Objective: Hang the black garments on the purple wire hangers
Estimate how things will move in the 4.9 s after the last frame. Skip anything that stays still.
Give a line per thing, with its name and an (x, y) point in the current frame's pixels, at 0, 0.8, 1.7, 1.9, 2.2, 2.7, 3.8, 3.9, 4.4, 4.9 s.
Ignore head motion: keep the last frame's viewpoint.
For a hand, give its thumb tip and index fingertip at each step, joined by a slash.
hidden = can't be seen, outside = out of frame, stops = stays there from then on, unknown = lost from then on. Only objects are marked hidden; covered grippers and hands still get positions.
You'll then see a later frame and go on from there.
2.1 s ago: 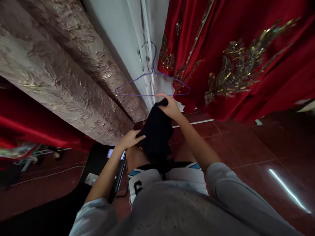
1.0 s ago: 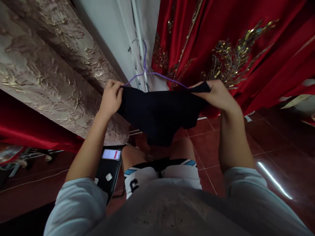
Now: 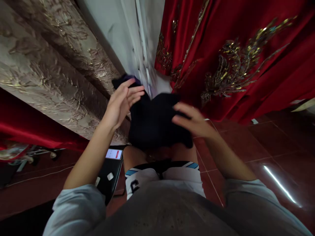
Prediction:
black zip-up garment: (157, 121) (150, 107) (153, 107) (152, 108) (153, 108) (148, 111) (148, 110) (147, 112) (145, 107) (155, 124)
purple wire hanger: (140, 92) (131, 67) (138, 85) stops
left hand: (129, 88)/(139, 86) (120, 107)/(122, 96) (145, 129)/(144, 124) (144, 128)/(140, 125) (152, 133)/(143, 129) (155, 126)/(154, 123) (143, 101)/(145, 101) (141, 100)/(142, 100) (114, 93)/(116, 91) (135, 115)/(135, 117)
right hand: (174, 118)/(173, 115) (189, 56)/(181, 66) (150, 128)/(152, 135) (149, 132)/(151, 137) (150, 132)/(152, 136) (150, 84)/(151, 94) (147, 102)/(151, 109) (145, 103)/(150, 110) (147, 109)/(150, 114) (160, 124)/(161, 127)

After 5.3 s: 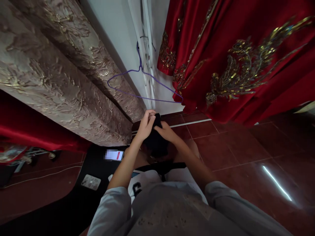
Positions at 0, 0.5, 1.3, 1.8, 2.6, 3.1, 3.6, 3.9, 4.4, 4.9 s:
black zip-up garment: (157, 136) (150, 130) (155, 122) (156, 124) (162, 121) (165, 113) (158, 114) (161, 105) (149, 158) (155, 104)
purple wire hanger: (143, 81) (143, 81) (143, 81) (151, 83) (149, 83) (147, 81) (147, 81) (131, 76) (148, 127) (171, 61)
left hand: (156, 118)/(158, 116) (129, 137)/(127, 138) (116, 116)/(114, 120) (123, 93)/(128, 89) (129, 84)/(133, 84) (124, 87)/(128, 86) (121, 84)/(121, 87) (123, 85)/(121, 84) (161, 113)/(155, 111) (111, 106)/(127, 104)
right hand: (154, 127)/(154, 128) (160, 102)/(163, 106) (171, 101)/(177, 106) (182, 101)/(182, 94) (178, 80)/(177, 92) (206, 77)/(205, 84) unknown

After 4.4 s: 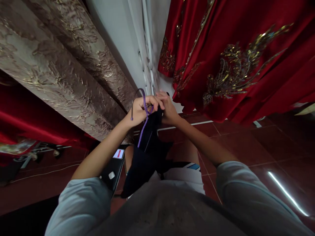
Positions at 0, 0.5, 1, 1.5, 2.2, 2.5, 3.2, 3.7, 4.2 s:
black zip-up garment: (148, 151) (154, 102) (154, 110) (148, 111) (146, 113) (153, 106) (154, 113) (154, 104) (164, 109)
purple wire hanger: (146, 119) (166, 63) (149, 78) (148, 82) stops
left hand: (158, 108)/(154, 108) (115, 104)/(129, 102) (128, 113)/(122, 106) (135, 120)/(136, 118) (125, 125)/(119, 122) (154, 133)/(154, 131) (142, 98)/(140, 94) unknown
right hand: (155, 116)/(154, 96) (184, 93)/(194, 64) (174, 99)/(178, 75) (149, 122)/(151, 125) (155, 125)/(156, 129) (155, 132)/(155, 137) (149, 88)/(152, 97) (149, 116)/(150, 122) (169, 119)/(165, 116)

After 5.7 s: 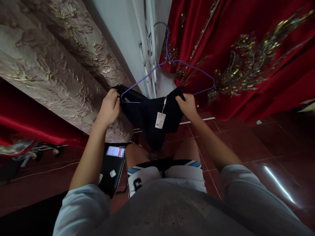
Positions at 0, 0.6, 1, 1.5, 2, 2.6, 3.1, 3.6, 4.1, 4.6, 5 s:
black zip-up garment: (153, 117) (147, 123) (170, 116) (153, 119) (161, 110) (166, 112) (163, 103) (153, 155) (152, 108) (159, 113) (160, 107)
purple wire hanger: (167, 74) (158, 85) (158, 76) (149, 80) (152, 76) (163, 76) (171, 53) (147, 124) (128, 69) (149, 79) (149, 79)
left hand: (118, 101)/(120, 104) (128, 86)/(132, 87) (130, 88)/(135, 89) (127, 73)/(131, 81) (128, 84)/(125, 81) (133, 84)/(133, 86) (140, 95)/(140, 88) (154, 132)/(154, 130) (116, 103)/(113, 92) (150, 122)/(151, 120) (158, 128)/(153, 122)
right hand: (176, 98)/(183, 103) (163, 108)/(161, 111) (212, 80)/(208, 80) unknown

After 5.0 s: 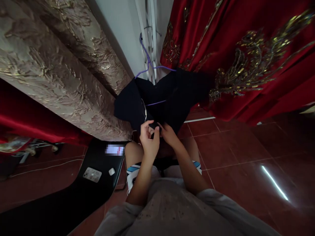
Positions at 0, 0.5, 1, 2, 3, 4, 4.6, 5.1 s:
black zip-up garment: (160, 106) (158, 107) (157, 107) (155, 105) (154, 105) (161, 125) (157, 128) (152, 119)
left hand: (158, 128)/(152, 122) (142, 124)/(141, 129) (154, 128)/(147, 121) (159, 129)/(159, 132) (105, 88)/(113, 93) (146, 114)/(144, 116) (149, 136)/(143, 134) (115, 104)/(118, 104)
right hand: (156, 124)/(158, 131) (161, 129)/(165, 139) (161, 130)/(161, 138) (158, 125)/(159, 131) (152, 111)/(150, 116) (161, 123)/(161, 125) (159, 101)/(153, 98) (169, 101)/(174, 107)

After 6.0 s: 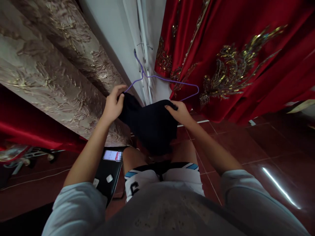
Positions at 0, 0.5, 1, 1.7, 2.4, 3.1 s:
black zip-up garment: (152, 123) (162, 111) (159, 112) (153, 114) (145, 141) (161, 114)
purple wire hanger: (148, 85) (142, 82) (143, 83) (124, 89) (134, 125) (173, 79)
left hand: (122, 95)/(127, 91) (121, 88)/(121, 89) (123, 90)/(123, 94) (117, 94)/(119, 93) (141, 113)/(145, 107) (125, 110)/(127, 106)
right hand: (168, 105)/(171, 108) (186, 79)/(187, 85) unknown

